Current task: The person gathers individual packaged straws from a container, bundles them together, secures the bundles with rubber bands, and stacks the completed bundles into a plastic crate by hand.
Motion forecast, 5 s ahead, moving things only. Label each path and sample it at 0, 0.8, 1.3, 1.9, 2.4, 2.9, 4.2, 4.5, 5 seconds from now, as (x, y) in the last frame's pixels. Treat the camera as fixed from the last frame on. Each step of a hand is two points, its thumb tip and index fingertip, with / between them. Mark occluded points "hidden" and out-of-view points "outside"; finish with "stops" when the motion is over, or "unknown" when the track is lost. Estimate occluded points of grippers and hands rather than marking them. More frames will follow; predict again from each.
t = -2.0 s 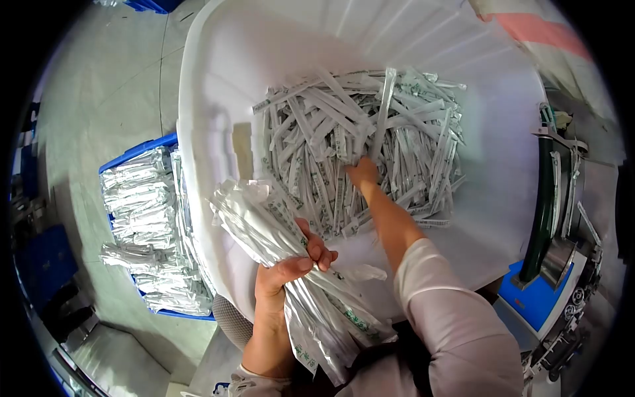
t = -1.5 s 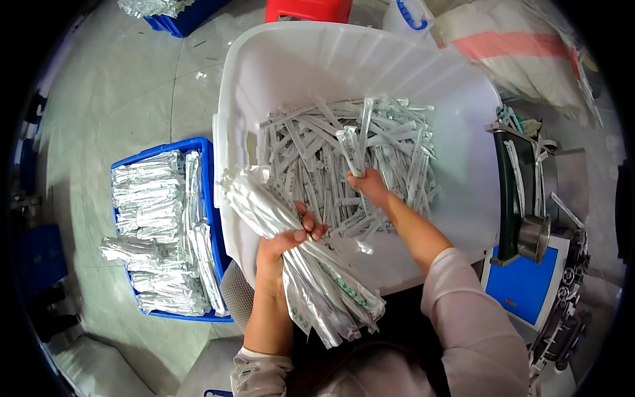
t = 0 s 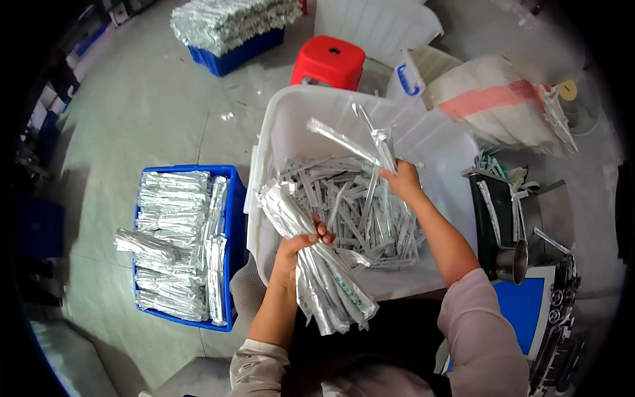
bundle of silver wrapped straws: (314, 258) (399, 303) (354, 336) (378, 353) (379, 356) (373, 355) (381, 322) (392, 350) (386, 363)
small handful of wrapped straws: (382, 149) (450, 260) (398, 333) hidden hidden hidden hidden hidden hidden
left hand: (314, 240)/(316, 220) (440, 274)/(445, 252) (356, 319)/(363, 310) (390, 350)/(410, 320) (387, 348)/(401, 318) (370, 348)/(389, 307) (395, 297)/(394, 286) (414, 356)/(406, 320) (395, 370)/(404, 336)
right hand: (379, 172)/(385, 166) (428, 314)/(416, 290) (381, 355)/(373, 350) (416, 294)/(445, 232) (431, 318)/(408, 286) (397, 349)/(397, 346) (454, 350)/(472, 312) (386, 394)/(367, 365) outside/(363, 379)

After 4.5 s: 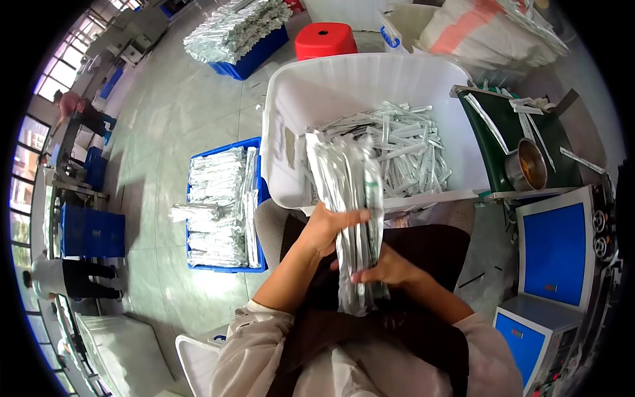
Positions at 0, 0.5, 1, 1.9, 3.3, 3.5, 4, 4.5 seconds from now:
bundle of silver wrapped straws: (352, 220) (346, 229) (383, 236) (379, 226) (310, 239) (323, 238) (363, 250) (323, 228)
left hand: (365, 216)/(365, 192) (337, 222)/(359, 203) (393, 227)/(413, 219) (396, 226)/(405, 207) (296, 248)/(320, 220) (310, 239)/(335, 220) (369, 258)/(386, 234) (335, 284)/(333, 257)
right hand: (357, 281)/(341, 249) (354, 292)/(335, 262) (377, 178)/(373, 146) (525, 161)/(523, 164) (367, 198)/(381, 205) (328, 174)/(320, 153) (331, 237)/(314, 216) (280, 239)/(276, 212)

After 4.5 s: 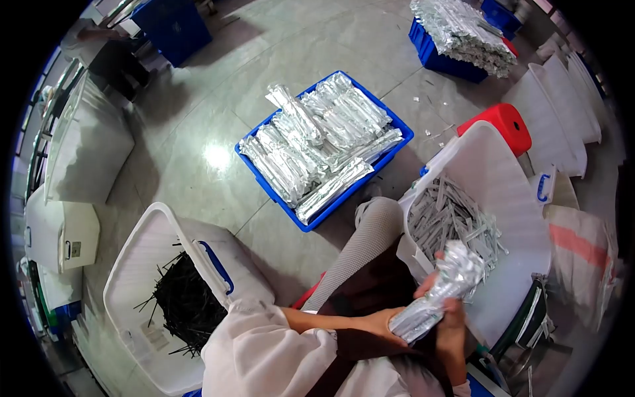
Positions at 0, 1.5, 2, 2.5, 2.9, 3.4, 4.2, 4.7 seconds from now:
bundle of silver wrapped straws: (437, 296) (357, 165) stops
bundle of silver wrapped straws: hidden hidden hidden hidden hidden (426, 250) (491, 213) (499, 219)
left hand: (407, 342)/(419, 319) (438, 136)/(433, 123) (455, 209)/(463, 190) (452, 210)/(459, 193) (454, 212)/(460, 195) (452, 213)/(458, 196) (501, 229)/(501, 213) (513, 198)/(513, 186)
right hand: (445, 303)/(437, 258) (430, 226)/(435, 230) (419, 235)/(427, 247) (417, 233)/(430, 243) (418, 234)/(434, 246) (431, 237)/(427, 240) (477, 232)/(488, 217) (464, 280)/(460, 282)

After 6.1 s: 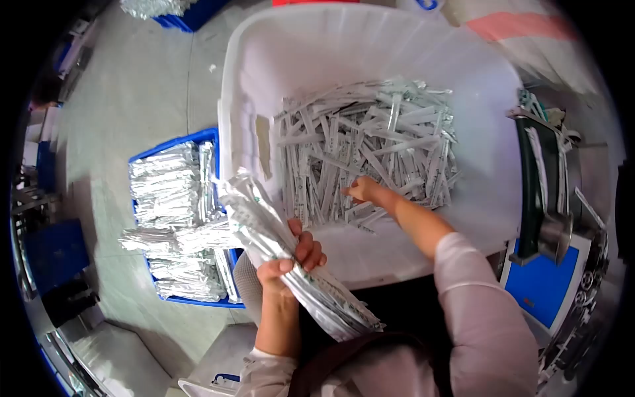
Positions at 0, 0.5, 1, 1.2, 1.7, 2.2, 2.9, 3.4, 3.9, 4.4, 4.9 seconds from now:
bundle of silver wrapped straws: (293, 263) (279, 246) (302, 239) (309, 242) (365, 280) (368, 299) (382, 362) (404, 304) (418, 326) (391, 312) (415, 288)
a few white wrapped straws: hidden hidden (388, 213) (417, 209) (423, 264) (426, 318) hidden hidden hidden hidden hidden
left hand: (284, 269)/(295, 227) (287, 256)/(299, 220) (299, 251)/(313, 215) (298, 242)/(313, 211) (374, 306)/(405, 270) (395, 328)/(414, 297) outside (440, 368)/(465, 339) (464, 368)/(481, 334) (426, 355)/(448, 318) (438, 373)/(446, 337)
right hand: (341, 190)/(350, 192) (371, 226)/(378, 218) (406, 223)/(408, 219) (436, 227)/(435, 225) (411, 337)/(408, 331) (417, 357)/(435, 341) (435, 327)/(446, 293) (510, 367)/(547, 335) (559, 264)/(556, 258) (556, 228)/(551, 223) (568, 255)/(572, 248)

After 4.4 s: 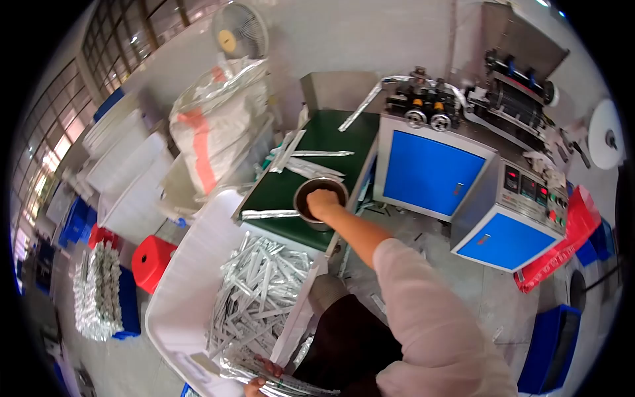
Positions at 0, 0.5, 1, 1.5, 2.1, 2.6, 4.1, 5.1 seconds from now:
bundle of silver wrapped straws: (273, 377) (251, 366) outside outside outside outside outside outside
blue plastic crate of straw bundles: (189, 391) (189, 391) (189, 391) (189, 391) (189, 391) (189, 391) outside outside
left hand: (259, 382)/(259, 358) (262, 385)/(267, 366) (256, 390)/(252, 371) outside/(220, 388) (243, 395)/(229, 373) outside outside outside
right hand: (314, 204)/(314, 205) (288, 226)/(285, 220) (247, 358)/(232, 351) (202, 379)/(197, 374) (181, 396)/(165, 360) outside (188, 375)/(191, 370) (187, 376)/(186, 372)

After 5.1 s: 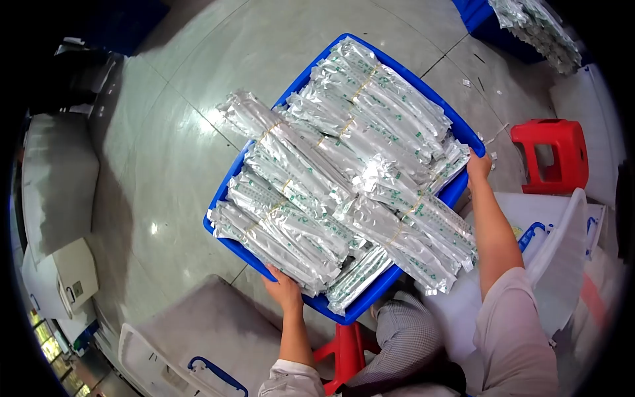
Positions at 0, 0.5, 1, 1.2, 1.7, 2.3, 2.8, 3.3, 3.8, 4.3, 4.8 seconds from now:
large white plastic tub of wrapped straws: (521, 273) (521, 273) (521, 273) (521, 273) (521, 273) (521, 273) (524, 313) (518, 304) (498, 290) (477, 278) (491, 278)
left hand: (270, 265)/(270, 262) (267, 263)/(268, 265) (269, 265)/(270, 265) (269, 264)/(268, 261) (270, 262)/(271, 261) (332, 317)/(331, 320) (375, 358)/(371, 354) (455, 372)/(459, 370) (483, 367)/(486, 364) (478, 365)/(483, 362) (489, 355)/(498, 344)
right hand: (468, 145)/(469, 143) (469, 151)/(470, 146) (465, 154)/(461, 146) (467, 154)/(463, 148) (499, 181)/(514, 159) outside (475, 378)/(484, 375) (479, 379)/(479, 377) (489, 332)/(495, 324) (490, 302)/(500, 310) (496, 312)/(499, 310)

